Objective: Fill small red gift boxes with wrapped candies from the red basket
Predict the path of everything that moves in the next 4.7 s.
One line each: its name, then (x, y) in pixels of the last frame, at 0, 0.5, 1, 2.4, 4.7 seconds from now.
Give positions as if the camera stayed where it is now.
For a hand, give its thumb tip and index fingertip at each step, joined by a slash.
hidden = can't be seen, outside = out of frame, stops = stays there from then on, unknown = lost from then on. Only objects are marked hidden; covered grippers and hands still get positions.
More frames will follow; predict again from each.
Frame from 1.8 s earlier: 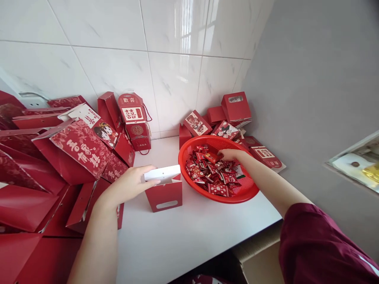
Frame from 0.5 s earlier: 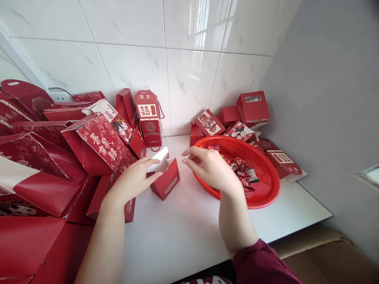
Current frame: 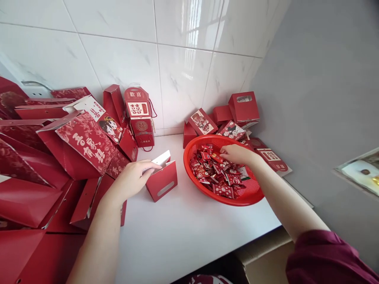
small red gift box with window: (162, 179) (158, 182) (154, 196) (157, 184) (161, 183)
orange-red candy packet: hidden hidden (162, 164) (164, 153) hidden
left hand: (154, 170)/(162, 169) (152, 165)/(160, 158) (157, 174)/(164, 167) (158, 169)/(156, 157) (152, 165)/(157, 164)
right hand: (220, 156)/(222, 157) (218, 150)/(219, 150) (169, 162)/(171, 165) (165, 157)/(169, 153) (150, 181)/(157, 188)

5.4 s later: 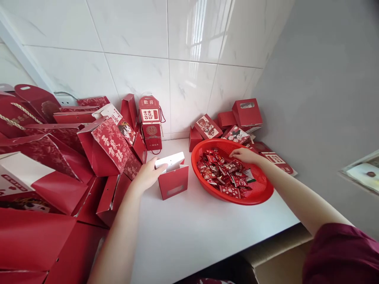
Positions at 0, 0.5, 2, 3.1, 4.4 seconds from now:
small red gift box with window: (173, 179) (173, 180) (180, 194) (178, 182) (179, 180)
left hand: (167, 164)/(165, 160) (167, 164)/(164, 163) (173, 191)/(178, 185) (175, 171)/(179, 174) (174, 158)/(175, 161)
right hand: (234, 155)/(230, 157) (216, 161)/(217, 160) (280, 164)/(276, 157) (233, 176)/(223, 165) (203, 156)/(208, 164)

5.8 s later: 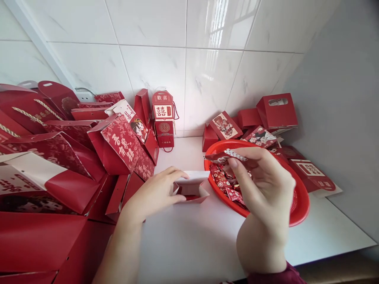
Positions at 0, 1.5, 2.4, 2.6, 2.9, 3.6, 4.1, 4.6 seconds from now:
small red gift box with window: (191, 189) (184, 194) (184, 197) (185, 204) (184, 231) (98, 180) (106, 176) (98, 168)
left hand: (185, 195)/(190, 180) (182, 182)/(185, 184) (184, 188)/(181, 191) (182, 194)/(176, 203) (171, 237)/(175, 233) (55, 170)/(56, 184) (70, 172)/(66, 177) (65, 165)/(59, 166)
right hand: (232, 165)/(231, 155) (203, 180)/(195, 174) (196, 183)/(193, 186) (196, 189)/(193, 192) (197, 214)/(191, 214) (231, 200)/(219, 190) (232, 196)/(222, 188) (232, 196)/(221, 187)

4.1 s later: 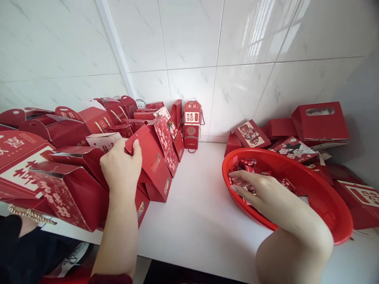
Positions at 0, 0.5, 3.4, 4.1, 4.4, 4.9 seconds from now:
small red gift box with window: (148, 154) (145, 147) (142, 149) stops
small red gift box with window: (320, 123) (320, 123) (320, 123) (319, 120) (323, 125) (306, 116)
right hand: (238, 183)/(231, 178) (237, 183)/(231, 177) (312, 161)/(319, 164) (310, 158)/(315, 163) (324, 138)/(323, 140) (330, 129)/(324, 130)

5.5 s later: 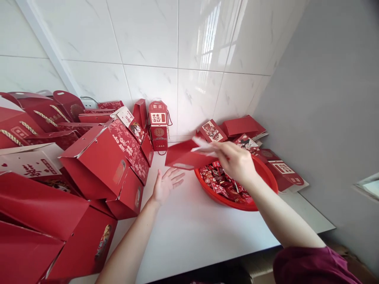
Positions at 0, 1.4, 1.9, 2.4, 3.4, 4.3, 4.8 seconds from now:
small red gift box with window: (188, 155) (179, 181) (167, 168) (169, 167) (184, 217) (179, 188) (175, 186)
left hand: (161, 170)/(179, 166) (161, 174)/(168, 168) (146, 169)/(163, 163) (149, 169)/(165, 162) (168, 173)/(169, 171) (161, 171)/(167, 163) (170, 181)/(176, 169)
right hand: (220, 150)/(213, 146) (190, 190)/(183, 191) unknown

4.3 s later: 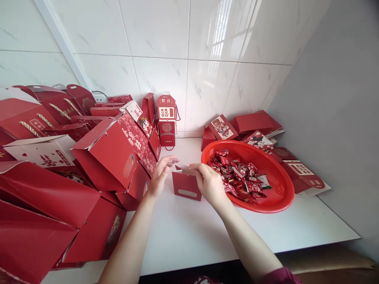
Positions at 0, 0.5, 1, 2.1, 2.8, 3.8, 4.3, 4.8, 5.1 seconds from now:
left hand: (169, 165)/(175, 157) (178, 176)/(183, 164) (177, 167)/(184, 166) (176, 172)/(184, 176) (173, 173)/(184, 174) (172, 174)/(179, 175) (178, 166)/(193, 160) (179, 168)/(196, 160) (180, 167)/(194, 163)
right hand: (198, 169)/(190, 168) (189, 180)/(185, 166) (190, 171)/(187, 172) (194, 167)/(184, 170) (199, 173)/(183, 170) (199, 172)/(187, 169) (223, 167)/(216, 160) (263, 169)/(253, 167) (253, 169)/(245, 165)

